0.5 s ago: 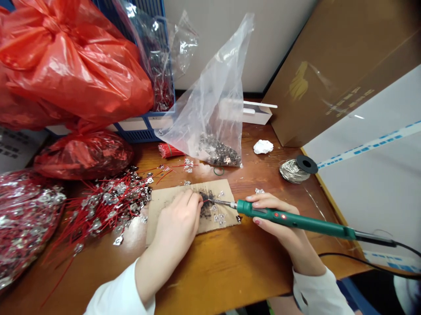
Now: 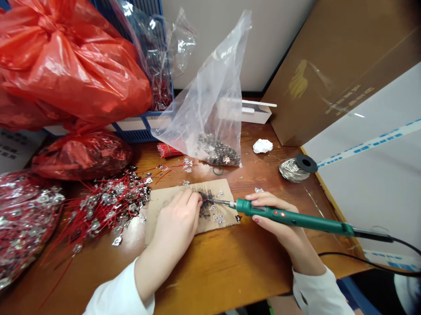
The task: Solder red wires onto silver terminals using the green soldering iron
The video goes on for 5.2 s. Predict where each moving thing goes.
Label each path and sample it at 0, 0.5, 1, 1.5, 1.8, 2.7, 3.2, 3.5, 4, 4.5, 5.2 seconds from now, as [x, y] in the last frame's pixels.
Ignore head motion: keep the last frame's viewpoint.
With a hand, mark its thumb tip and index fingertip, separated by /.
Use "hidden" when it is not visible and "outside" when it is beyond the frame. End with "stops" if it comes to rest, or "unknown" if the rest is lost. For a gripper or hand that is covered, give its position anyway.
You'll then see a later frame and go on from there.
red wire: [203, 200] [202, 201] [200, 199] [199, 198] [199, 198] [195, 197] stops
left hand: [198, 201]/[199, 205] [196, 201]/[198, 206] [196, 200]/[196, 204] [194, 199]/[195, 203] [194, 199]/[194, 203] [190, 198]/[191, 202] stops

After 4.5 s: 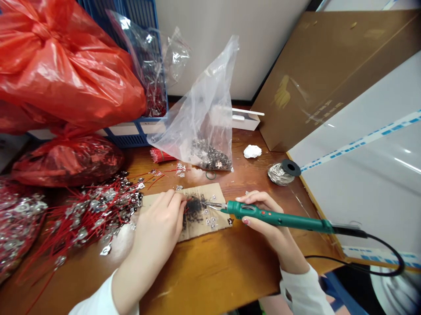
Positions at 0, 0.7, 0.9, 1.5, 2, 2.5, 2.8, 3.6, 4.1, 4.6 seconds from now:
green soldering iron: [272, 218] [272, 217] [272, 218] [273, 227] [272, 230] [272, 216] [277, 205] [277, 224] [276, 228] [274, 232]
right hand: [244, 216]/[247, 206] [244, 216]/[244, 204] [243, 218]/[244, 206] [242, 223]/[241, 212] [238, 224]/[238, 213] [241, 213]/[241, 203] [253, 199]/[253, 193] [248, 215]/[248, 207] [245, 220]/[245, 211] [243, 226]/[240, 217]

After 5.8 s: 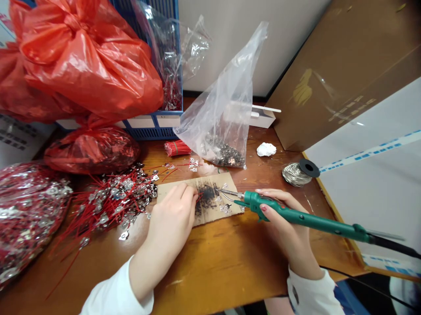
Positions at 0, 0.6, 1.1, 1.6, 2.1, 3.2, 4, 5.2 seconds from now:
green soldering iron: [296, 216] [295, 215] [287, 231] [284, 235] [287, 231] [255, 255] [250, 261] [251, 263]
right hand: [262, 204]/[262, 196] [261, 205]/[263, 196] [250, 220]/[248, 215] [251, 224]/[246, 224] [250, 220]/[248, 216] [239, 243]/[229, 244] [235, 248]/[225, 247] [235, 246]/[225, 246]

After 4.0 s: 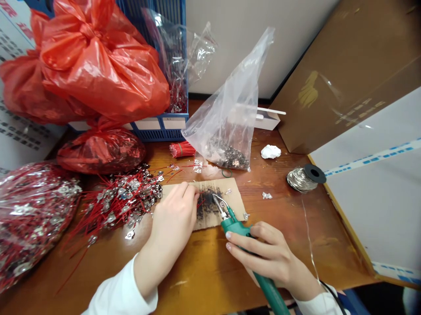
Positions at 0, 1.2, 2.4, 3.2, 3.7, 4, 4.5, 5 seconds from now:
green soldering iron: [255, 264] [256, 266] [250, 268] stops

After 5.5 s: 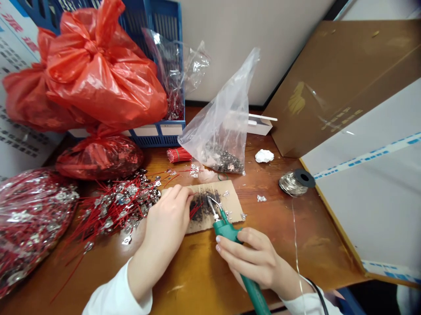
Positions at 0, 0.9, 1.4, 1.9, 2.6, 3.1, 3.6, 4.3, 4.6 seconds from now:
green soldering iron: [242, 266] [243, 264] [243, 265] [285, 260] [288, 209] [278, 203] [279, 202] [290, 207] [287, 206]
red wire: [193, 195] [194, 193] [190, 195] [172, 179] [176, 177] [167, 219] [170, 221] [176, 213] [201, 199]
left hand: [188, 196]/[191, 199] [189, 194]/[193, 197] [183, 197]/[190, 197] [167, 187]/[170, 188] [167, 184]/[168, 186] [153, 223]/[157, 223] [158, 231]/[165, 223] [168, 219]/[170, 220] [193, 201]/[196, 204]
right hand: [227, 253]/[218, 252] [228, 252]/[219, 251] [229, 252]/[219, 251] [252, 231]/[248, 225] [287, 193]/[276, 192] [271, 194]/[272, 193] [276, 193]/[269, 191] [289, 199]/[289, 200] [285, 200]/[286, 201]

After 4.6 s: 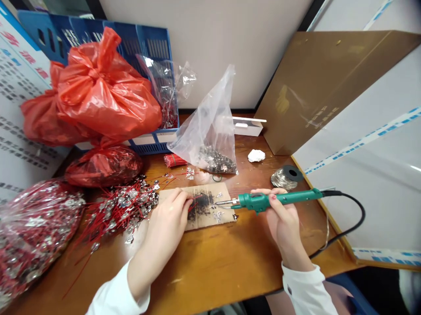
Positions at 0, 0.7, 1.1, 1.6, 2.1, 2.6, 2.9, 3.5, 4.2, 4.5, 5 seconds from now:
green soldering iron: [273, 199] [274, 200] [274, 200] [283, 209] [279, 212] [278, 213] [276, 213] [276, 213] [276, 216] stops
red wire: [195, 199] [193, 203] [193, 200] [194, 203] [203, 211] stops
left hand: [188, 200]/[191, 203] [185, 205]/[188, 207] [183, 204]/[186, 206] [185, 206]/[188, 208] [194, 212]/[197, 214] stops
right hand: [270, 193]/[273, 195] [269, 193]/[272, 195] [268, 193]/[266, 187] [266, 200]/[258, 197] [261, 205]/[251, 202] [259, 205]/[250, 203] [258, 206]/[249, 203] [256, 206]/[248, 203] [254, 209]/[248, 206] stops

